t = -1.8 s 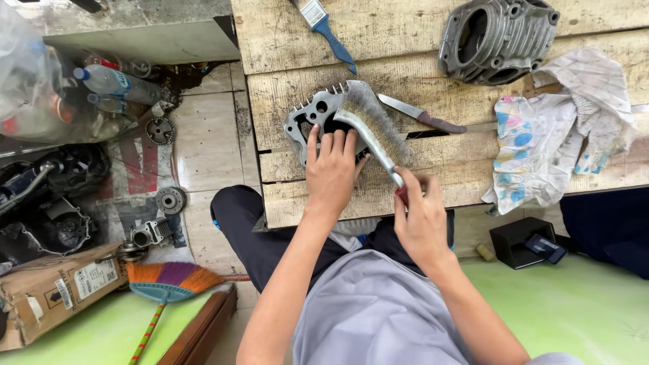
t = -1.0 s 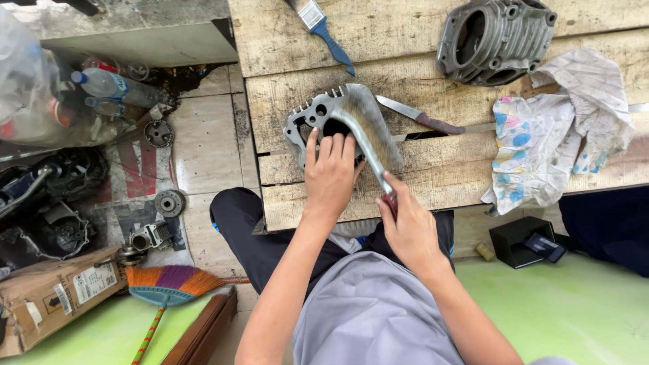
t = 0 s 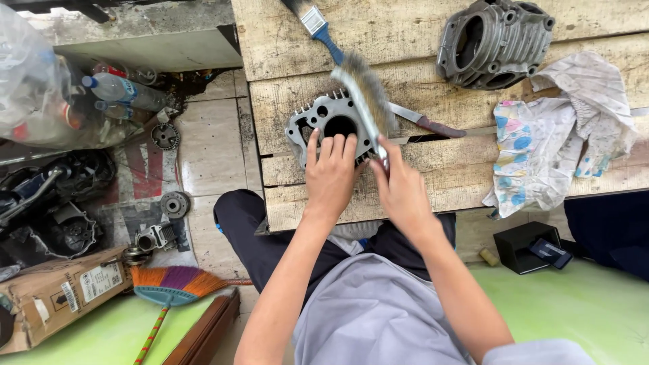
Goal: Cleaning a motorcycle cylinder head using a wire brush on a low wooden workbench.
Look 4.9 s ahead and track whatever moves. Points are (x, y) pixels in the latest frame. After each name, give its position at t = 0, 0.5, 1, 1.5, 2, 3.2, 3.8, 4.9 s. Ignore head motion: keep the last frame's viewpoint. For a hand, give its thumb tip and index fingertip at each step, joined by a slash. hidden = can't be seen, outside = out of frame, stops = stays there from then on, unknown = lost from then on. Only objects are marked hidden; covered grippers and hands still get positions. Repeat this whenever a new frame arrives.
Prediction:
wire brush with red handle: (374, 130) (390, 180) (380, 163) (362, 129) (375, 163) (376, 172) (389, 139) (395, 168)
right hand: (373, 160)/(378, 138) (389, 223)/(397, 197) (382, 202)/(387, 177) (365, 165)/(368, 140) (376, 202)/(381, 178) (378, 214)/(384, 190) (401, 163)/(392, 145) (411, 197)/(403, 180)

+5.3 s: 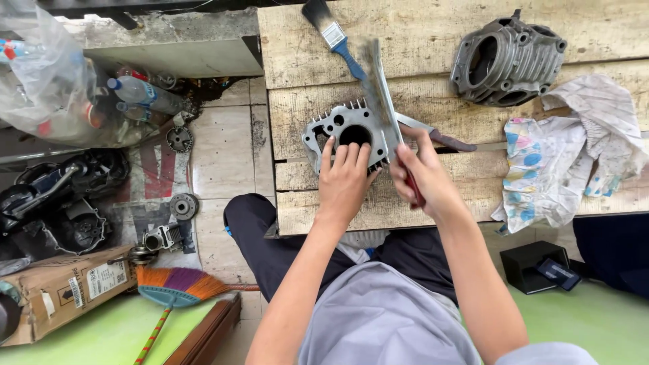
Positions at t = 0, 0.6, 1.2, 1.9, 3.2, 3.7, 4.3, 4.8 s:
wire brush with red handle: (392, 124) (393, 116) (404, 146) (410, 165) (425, 185) (423, 187) (413, 174) (413, 166)
right hand: (402, 144)/(396, 134) (402, 134)/(397, 121) (415, 166)/(407, 152) (422, 187)/(415, 172) (436, 204)/(430, 191) (435, 207)/(428, 192) (423, 192)/(419, 176) (424, 184)/(416, 170)

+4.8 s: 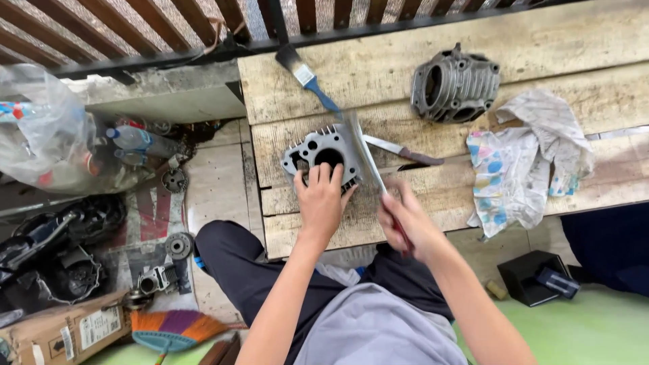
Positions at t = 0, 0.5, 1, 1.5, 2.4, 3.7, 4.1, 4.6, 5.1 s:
wire brush with red handle: (377, 179) (388, 192) (358, 128) (400, 195) (362, 151) (387, 165) (397, 162) (406, 156) (385, 181)
right hand: (388, 194)/(381, 183) (400, 213)/(394, 198) (369, 137)/(364, 128) (414, 216)/(408, 199) (382, 183)/(372, 156) (399, 182)/(399, 173) (405, 179)/(404, 177) (418, 160)/(406, 160) (408, 202)/(396, 172)

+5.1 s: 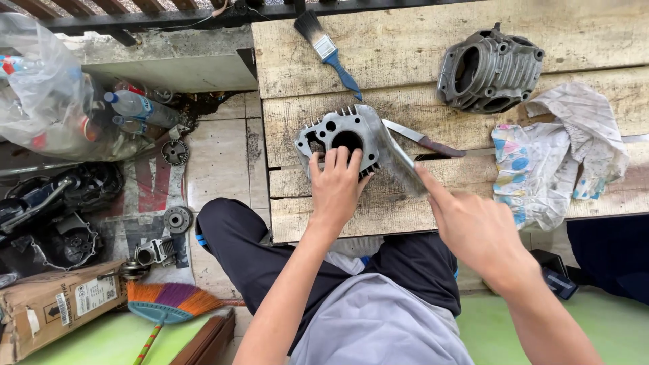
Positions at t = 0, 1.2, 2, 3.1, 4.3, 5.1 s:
wire brush with red handle: (411, 174) (370, 102) (366, 102) (393, 179) (402, 178) (404, 182)
right hand: (434, 200)/(424, 167) (397, 125)/(379, 99) (391, 129)/(377, 98) (401, 218)/(399, 180) (410, 214)/(413, 172) (413, 223)/(408, 185)

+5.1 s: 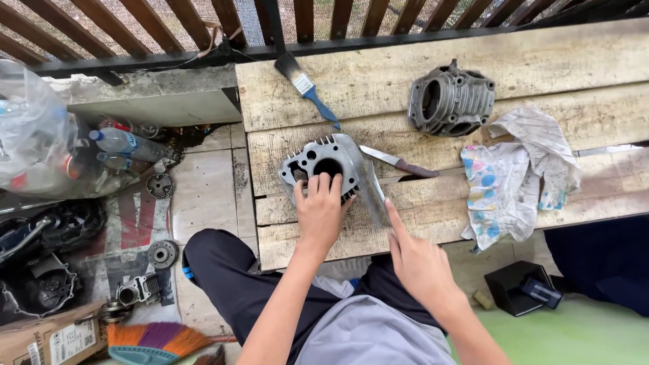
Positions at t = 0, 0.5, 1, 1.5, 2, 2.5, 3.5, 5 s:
wire brush with red handle: (381, 201) (349, 143) (355, 158) (373, 186) (345, 130) (380, 205) (379, 207) (340, 123)
right hand: (392, 239)/(385, 203) (370, 179)/(354, 145) (374, 195)/(364, 161) (387, 225)/(378, 188) (365, 161)/(357, 128) (393, 246)/(394, 206) (390, 251)/(383, 214) (358, 160)/(347, 125)

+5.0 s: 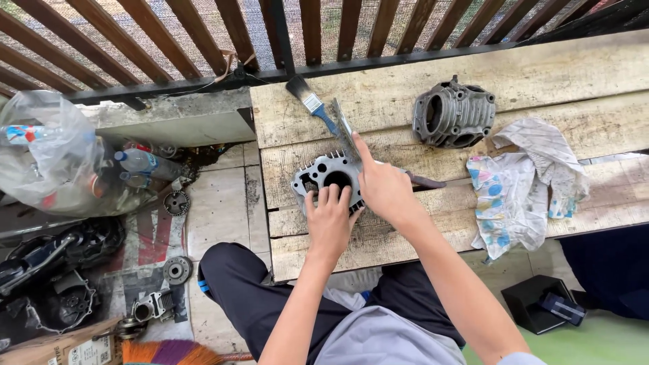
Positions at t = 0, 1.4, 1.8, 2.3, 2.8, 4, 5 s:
wire brush with red handle: (348, 135) (385, 207) (357, 147) (383, 196) (413, 202) (357, 166) (319, 125)
left hand: (358, 210)/(345, 193) (351, 211)/(343, 190) (350, 213)/(342, 191) (349, 218)/(343, 193) (376, 225)/(341, 197) (351, 229)/(337, 204) (355, 227)/(339, 205)
right hand: (366, 170)/(355, 137) (402, 246)/(392, 212) (374, 178)/(364, 146) (394, 225)/(386, 190) (414, 235)/(422, 199) (375, 198)/(366, 169) (339, 161)/(325, 135)

